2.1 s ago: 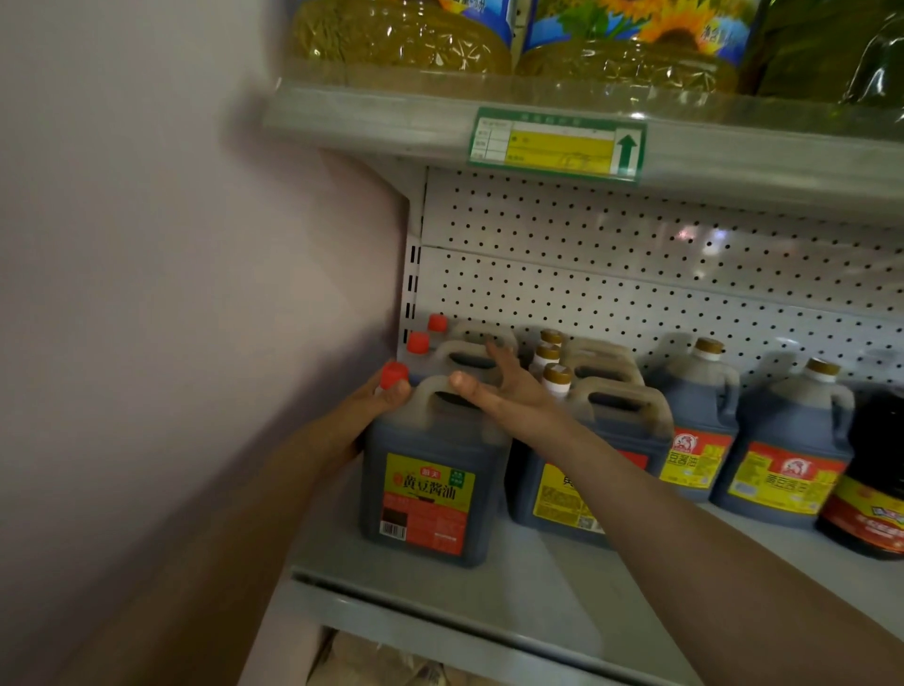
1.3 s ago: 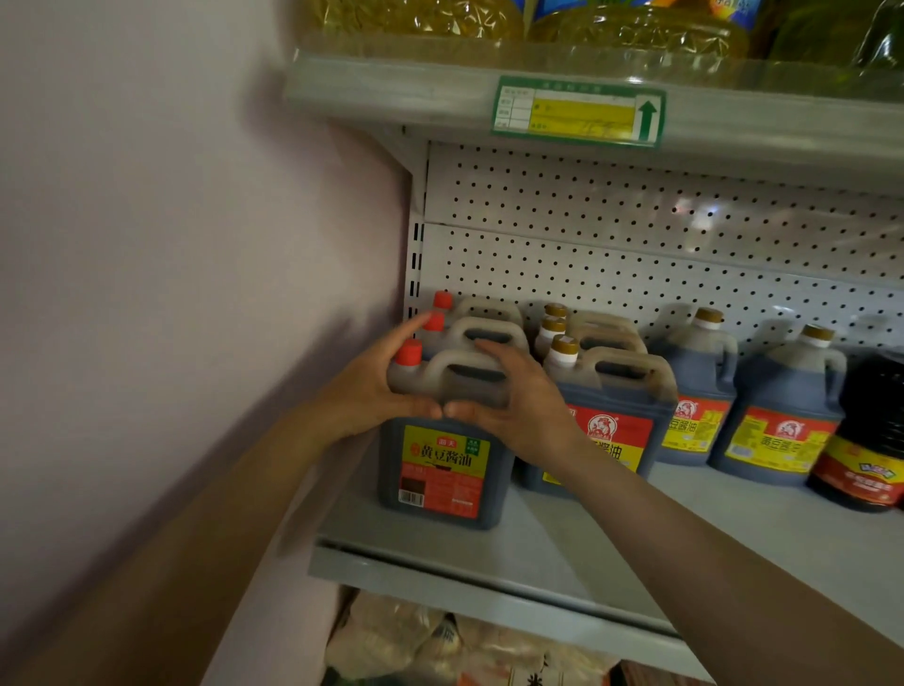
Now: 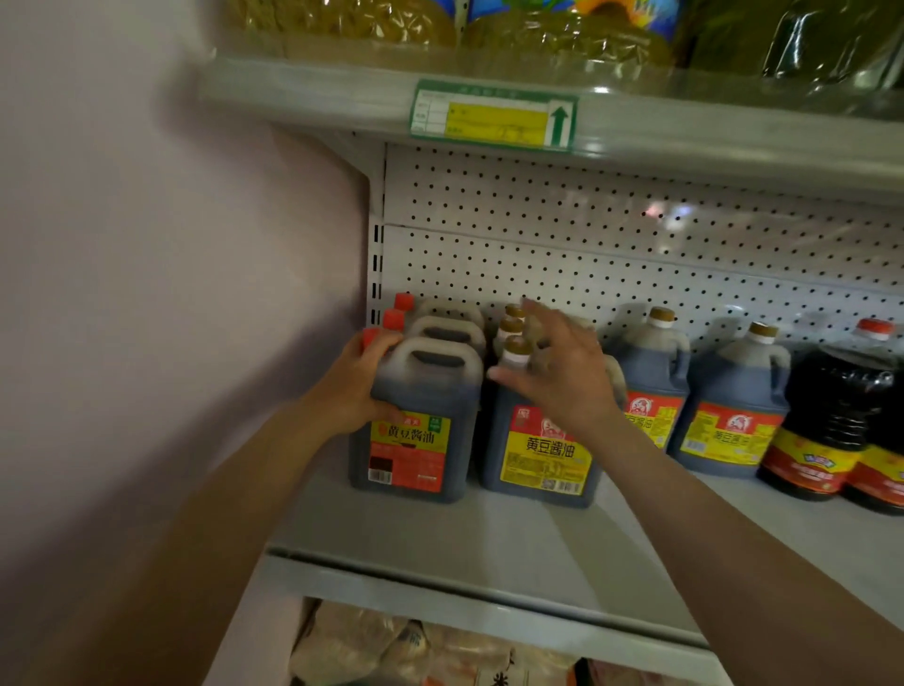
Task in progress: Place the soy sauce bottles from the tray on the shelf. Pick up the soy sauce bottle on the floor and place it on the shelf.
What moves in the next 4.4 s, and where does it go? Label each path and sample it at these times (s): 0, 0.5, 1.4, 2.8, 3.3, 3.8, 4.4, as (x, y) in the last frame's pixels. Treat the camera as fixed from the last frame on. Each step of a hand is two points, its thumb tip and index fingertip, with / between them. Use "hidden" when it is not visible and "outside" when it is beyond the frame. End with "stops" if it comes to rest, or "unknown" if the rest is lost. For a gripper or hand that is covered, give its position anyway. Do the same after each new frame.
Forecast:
left hand: (401, 424)/(401, 338) (400, 417)/(395, 332) (518, 491)/(468, 411) outside outside outside outside
right hand: (488, 371)/(526, 306) (571, 420)/(606, 371) (705, 535)/(731, 485) outside outside outside outside

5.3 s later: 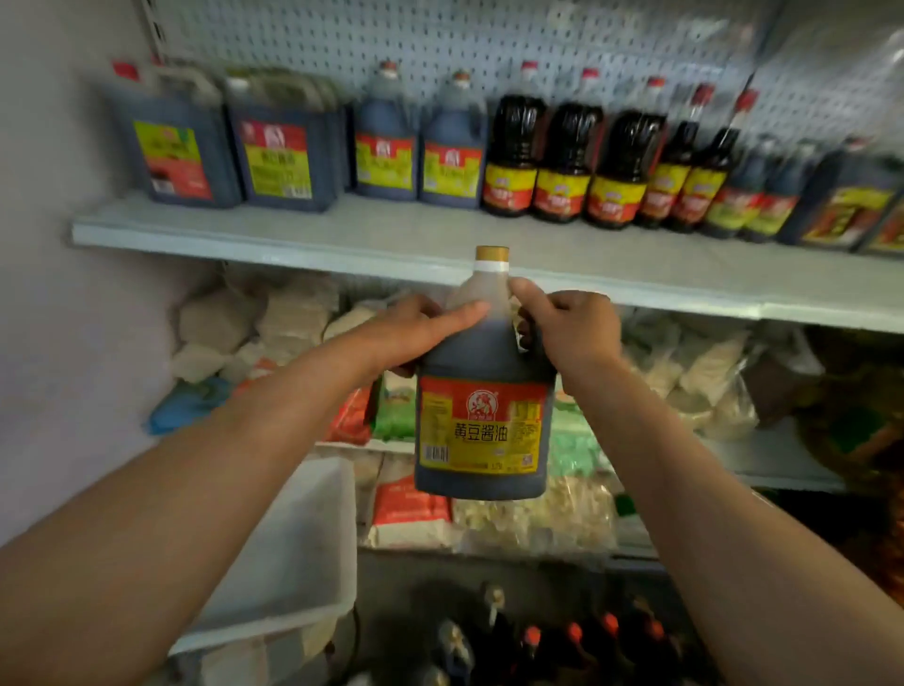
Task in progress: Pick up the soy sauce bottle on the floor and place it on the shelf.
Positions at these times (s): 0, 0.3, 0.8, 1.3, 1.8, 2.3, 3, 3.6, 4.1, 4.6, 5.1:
gold-capped soy sauce bottle with side handle: (484, 389) (440, 234) (380, 184) (384, 185) (392, 179) (379, 146) stops
gold-capped soy sauce bottle with side handle: (431, 676) (431, 676) (431, 676) (431, 676) (431, 676) (431, 676) (431, 676) (431, 676) (432, 680) outside outside
left hand: (490, 297)/(464, 313) (437, 191)/(414, 156) (376, 158)/(363, 119) (374, 156)/(366, 119) (379, 150)/(365, 116) (405, 209)/(373, 182) (455, 526)/(434, 499) (432, 682)/(421, 646) outside/(432, 654) outside (441, 652)/(424, 653)
right hand: (510, 273)/(527, 331) (466, 112)/(481, 162) (395, 100)/(403, 136) (391, 201)/(407, 151) (397, 191)/(414, 145) (453, 234)/(481, 201) (504, 523)/(522, 495) (452, 685)/(462, 685) outside outside (457, 623)/(465, 652)

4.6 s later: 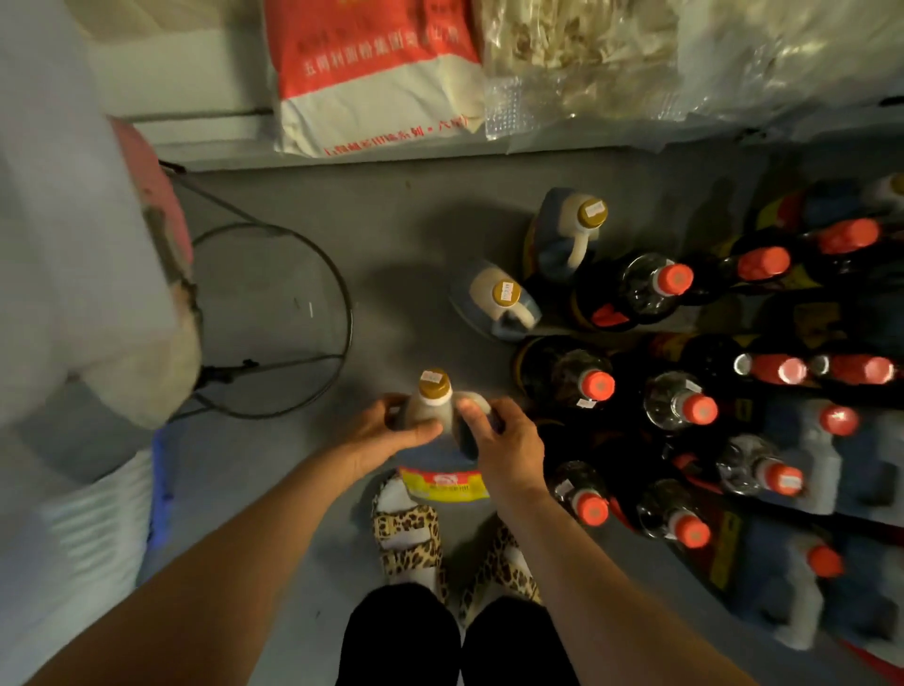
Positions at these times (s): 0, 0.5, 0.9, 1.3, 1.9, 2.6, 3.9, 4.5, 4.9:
gold-capped soy sauce bottle with side handle: (442, 441) outside hidden hidden hidden hidden hidden hidden hidden
left hand: (448, 429)/(420, 403) (537, 649)/(437, 503) unknown
right hand: (463, 398)/(471, 420) (640, 492)/(643, 529) unknown

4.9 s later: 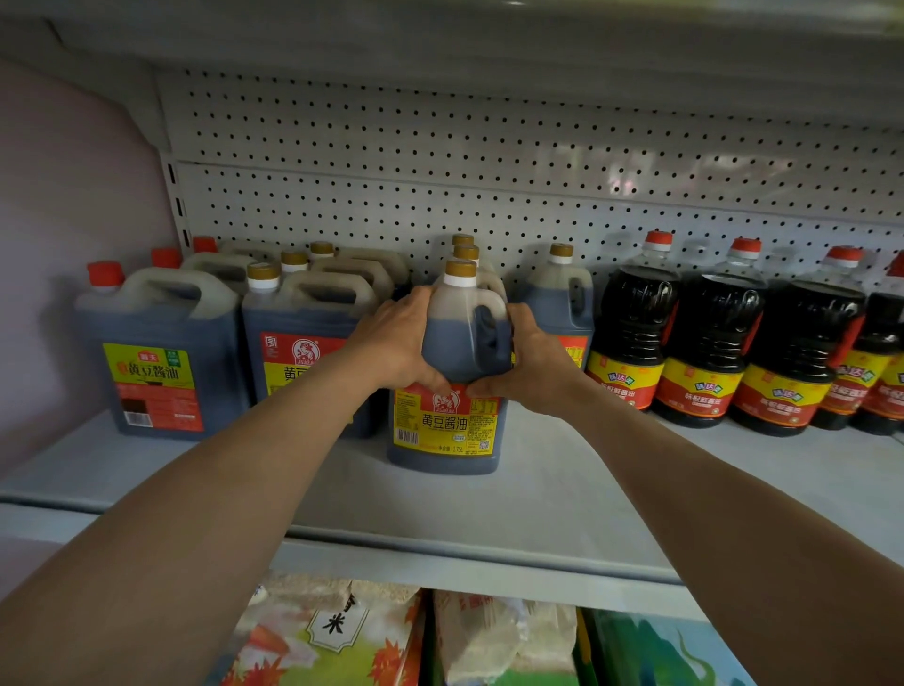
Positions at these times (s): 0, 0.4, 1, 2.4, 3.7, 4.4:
left hand: (449, 394)/(432, 299) (451, 397)/(429, 283) (563, 581)/(512, 479) outside outside outside
right hand: (470, 390)/(495, 324) (476, 396)/(507, 331) (668, 595)/(669, 472) outside outside outside

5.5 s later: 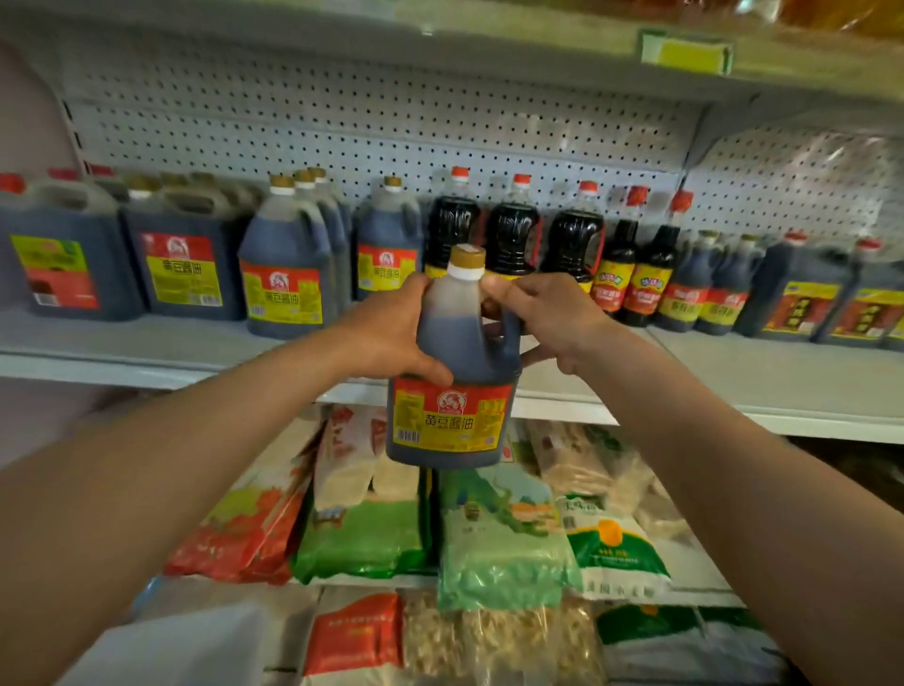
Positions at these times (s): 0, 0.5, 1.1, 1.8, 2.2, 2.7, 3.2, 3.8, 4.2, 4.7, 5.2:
gold-capped soy sauce bottle with side handle: (455, 368) (396, 284) (395, 279) (385, 242) stops
left hand: (456, 386)/(437, 293) (390, 287)/(388, 215) (387, 271)/(381, 212) (429, 338)/(401, 285) (464, 513)/(451, 476) (471, 671)/(466, 641) outside outside outside outside (449, 647)/(444, 627)
right hand: (481, 278)/(483, 308) (399, 207)/(413, 243) (405, 286)/(424, 243) (485, 359)/(504, 302) (529, 512)/(547, 457) outside/(533, 675) outside outside outside outside (454, 602)/(469, 661)

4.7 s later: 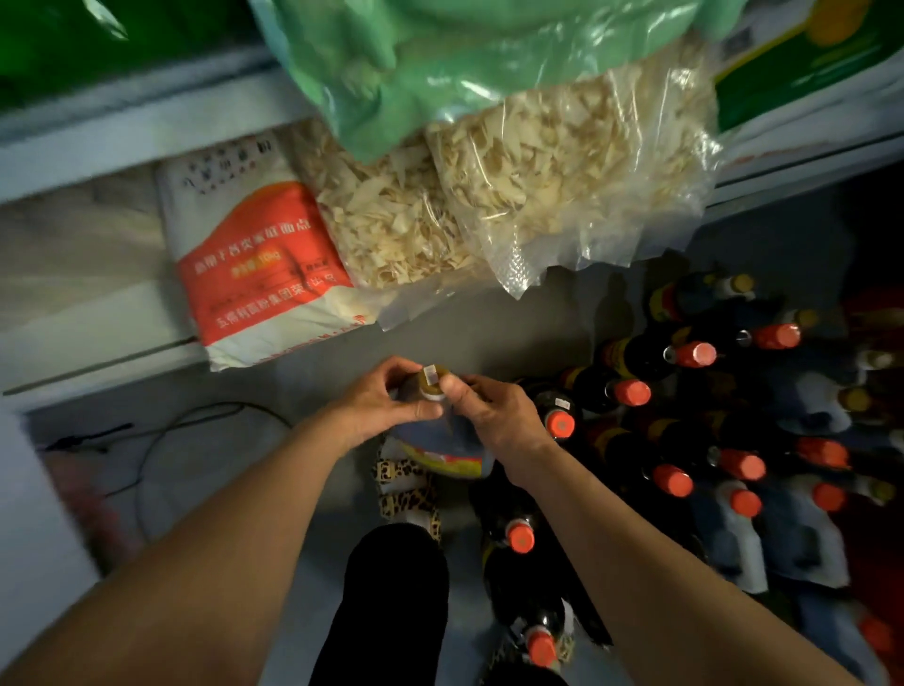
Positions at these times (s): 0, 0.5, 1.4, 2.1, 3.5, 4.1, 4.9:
left hand: (446, 415)/(424, 381) (312, 310)/(274, 169) unknown

